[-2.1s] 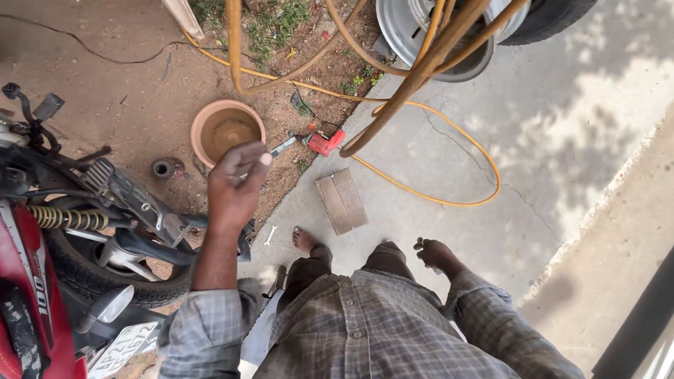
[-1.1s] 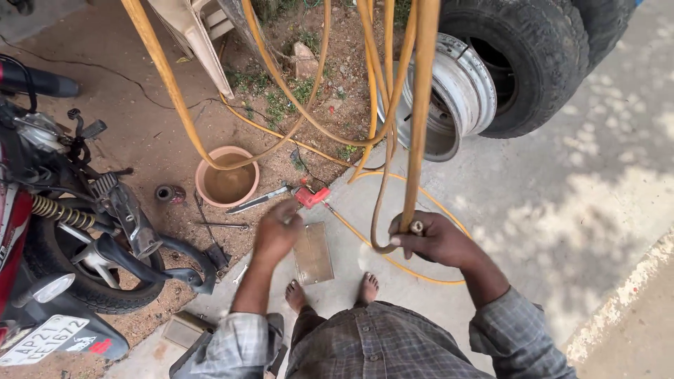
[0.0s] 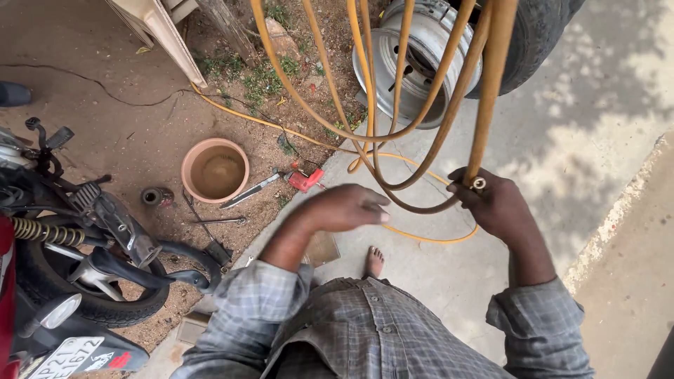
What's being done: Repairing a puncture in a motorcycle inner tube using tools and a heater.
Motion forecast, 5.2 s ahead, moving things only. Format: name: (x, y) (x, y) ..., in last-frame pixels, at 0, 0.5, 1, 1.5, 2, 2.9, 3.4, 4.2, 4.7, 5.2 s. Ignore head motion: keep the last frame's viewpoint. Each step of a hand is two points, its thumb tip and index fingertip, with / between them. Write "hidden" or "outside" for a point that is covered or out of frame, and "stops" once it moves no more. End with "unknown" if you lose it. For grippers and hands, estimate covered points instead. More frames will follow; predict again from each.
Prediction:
yellow air hose with inflator nozzle: (473, 168) (529, 170) (297, 107) (84, 60) (388, 131) (493, 298) (512, 284) (575, 282) (552, 242) (538, 377)
small black tyre pressure gauge: (477, 184) (535, 191) (489, 143) (498, 112) (513, 176) hidden hidden outside hidden hidden
left hand: (385, 221)/(383, 204) outside (272, 46)/(296, 52) outside/(9, 0) unknown
right hand: (451, 188)/(454, 180) (510, 197)/(507, 193) (469, 153)/(465, 151) (480, 114)/(479, 113) (528, 149)/(519, 154) (440, 257)/(437, 240) unknown

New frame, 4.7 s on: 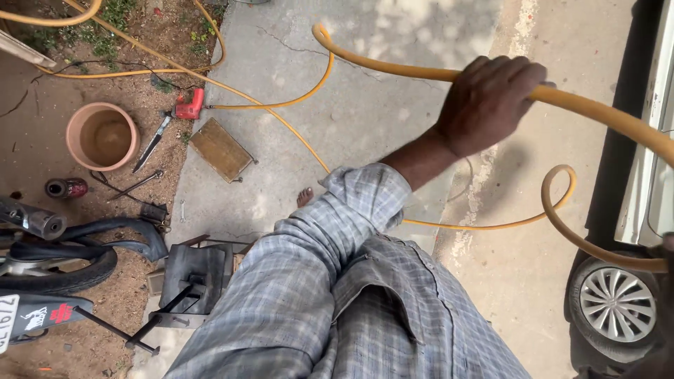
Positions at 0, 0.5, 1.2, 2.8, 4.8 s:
yellow air hose with inflator nozzle: (453, 76) (477, 220) (516, 264) (439, 132) (47, 75)
left hand: (532, 83)/(535, 80) (339, 125)/(332, 126) (500, 232)/(501, 228) (384, 126)/(368, 132) outside
right hand: (587, 240)/(592, 231) outside (523, 314)/(580, 320) unknown

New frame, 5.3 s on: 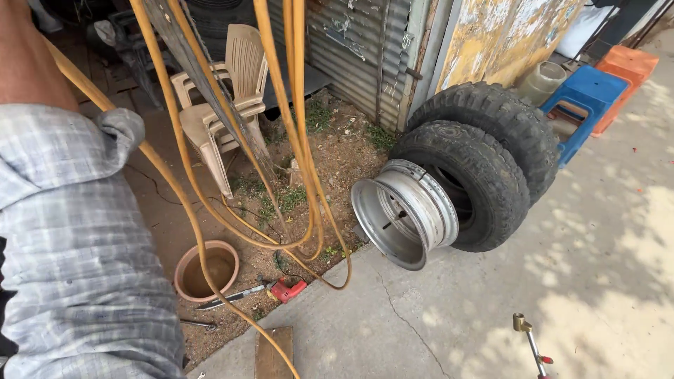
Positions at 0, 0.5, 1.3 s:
yellow air hose with inflator nozzle: (329, 200) (405, 208) outside

